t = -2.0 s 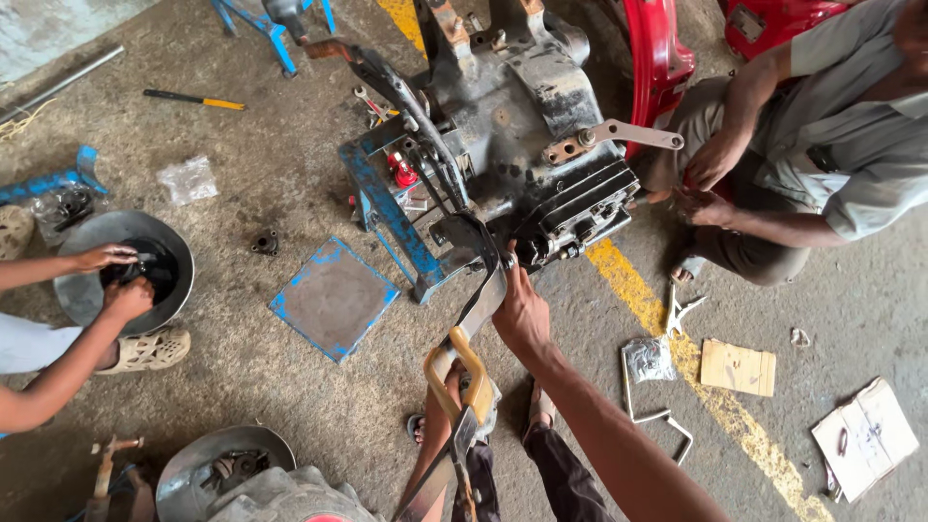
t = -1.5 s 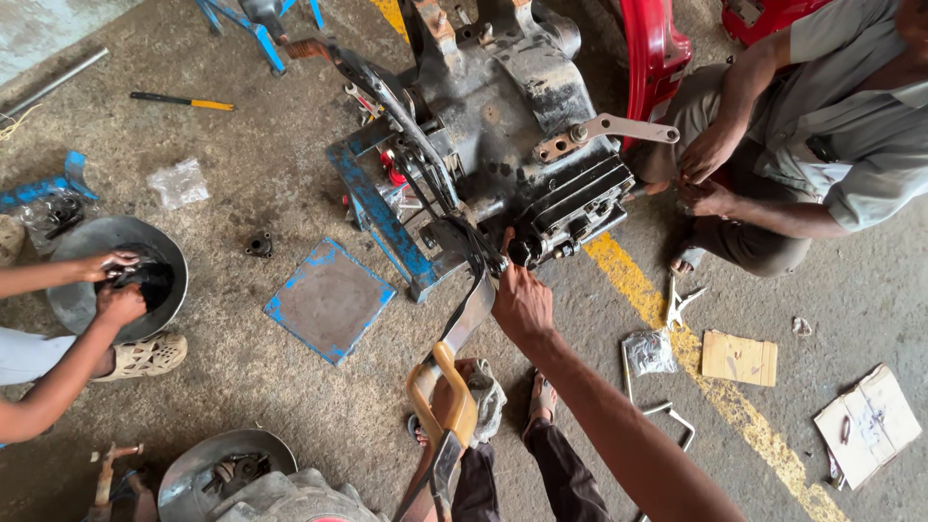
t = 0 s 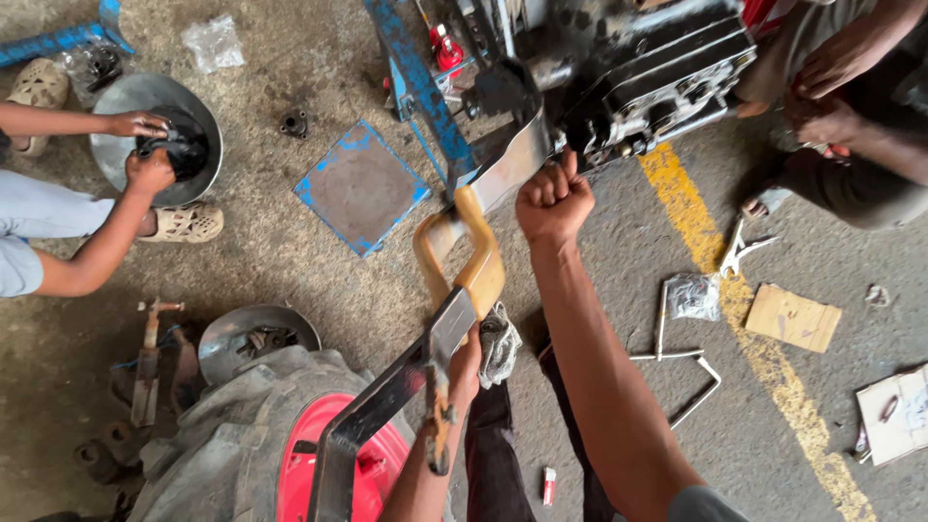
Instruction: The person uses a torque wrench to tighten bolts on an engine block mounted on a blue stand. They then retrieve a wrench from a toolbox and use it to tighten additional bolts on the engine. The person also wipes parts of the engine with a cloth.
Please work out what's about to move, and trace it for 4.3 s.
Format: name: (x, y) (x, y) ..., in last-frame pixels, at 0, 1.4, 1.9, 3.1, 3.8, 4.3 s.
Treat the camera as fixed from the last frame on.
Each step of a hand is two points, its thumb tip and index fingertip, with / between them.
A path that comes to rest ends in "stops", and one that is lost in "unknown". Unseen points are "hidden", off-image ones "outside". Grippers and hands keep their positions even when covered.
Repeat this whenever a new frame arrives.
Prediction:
grey cloth rag: (499, 345) (615, 329) (527, 261) (570, 58) (471, 62) (445, 135)
small open-end wrench: hidden (582, 339) (497, 261) (469, 180) (428, 147) (428, 122)
left hand: (469, 320)/(459, 315) (600, 346)/(597, 332) (514, 262)/(521, 267) (478, 167)/(490, 164) (432, 129)/(446, 125) (437, 124)/(450, 120)
right hand: (566, 170)/(572, 147) (622, 331)/(611, 330) (546, 286)/(545, 268) (551, 84)/(566, 37) (461, 68)/(476, 25) (437, 146)/(436, 125)

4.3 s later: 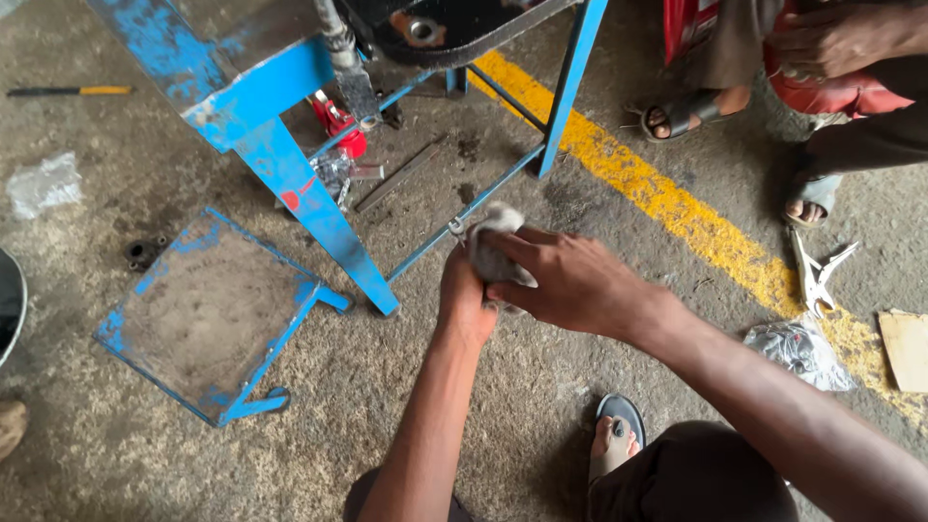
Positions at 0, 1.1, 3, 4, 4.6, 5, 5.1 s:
grey cloth rag: (497, 249) (494, 264) (503, 264) (485, 266) (468, 294) (488, 268) (499, 270)
small open-end wrench: (460, 232) (445, 225) (450, 223) (434, 228) (438, 227) (440, 226) (452, 230)
left hand: (475, 232)/(496, 223) (455, 216)/(488, 221) (464, 218)/(492, 220) (451, 219)/(479, 216) (451, 229)/(473, 217) (454, 223)/(480, 227) (461, 226)/(489, 230)
right hand: (493, 275)/(484, 236) (556, 55)/(593, 56) outside outside (534, 14)/outside (666, 50)/outside (673, 56)/outside

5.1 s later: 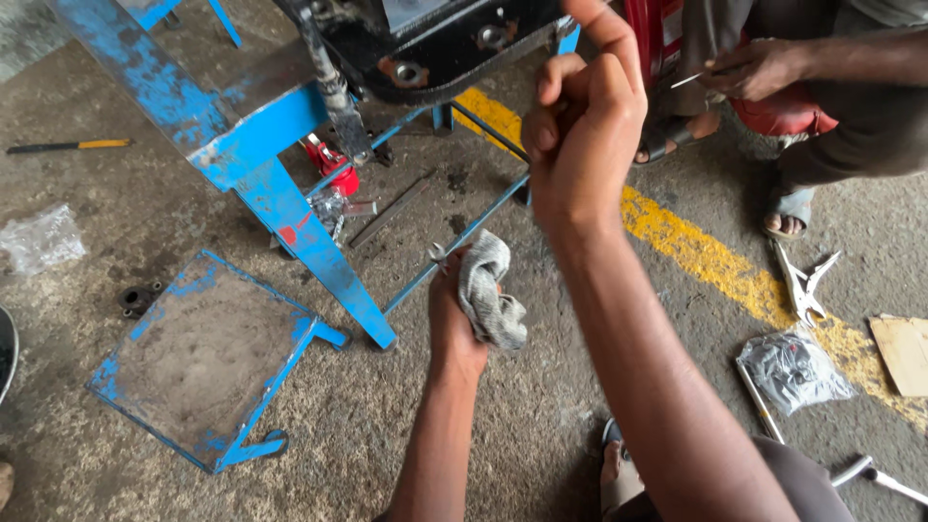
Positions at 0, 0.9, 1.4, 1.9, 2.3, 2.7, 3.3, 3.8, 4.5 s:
grey cloth rag: (490, 290) (461, 249) (482, 263) (567, 94) (463, 49) (509, 144) (412, 260) (421, 273) (408, 282)
small open-end wrench: (439, 257) (417, 241) (429, 260) (432, 251) (419, 251) (408, 254) hidden hidden hidden
left hand: (447, 252)/(475, 253) (441, 233)/(462, 221) (425, 230)/(441, 219) (430, 218)/(452, 206) (418, 222)/(438, 211) (406, 221)/(424, 206) (387, 219)/(408, 222) (387, 219)/(416, 235) (379, 231)/(406, 243)
right hand: (586, 54)/outside (502, 259)/(472, 225) (489, 224)/(485, 218) (606, 38)/(614, 47) (464, 97)/(430, 41) (525, 99)/(522, 90) (418, 230)/(424, 227) (411, 115)/(416, 93) (447, 122)/(449, 84)

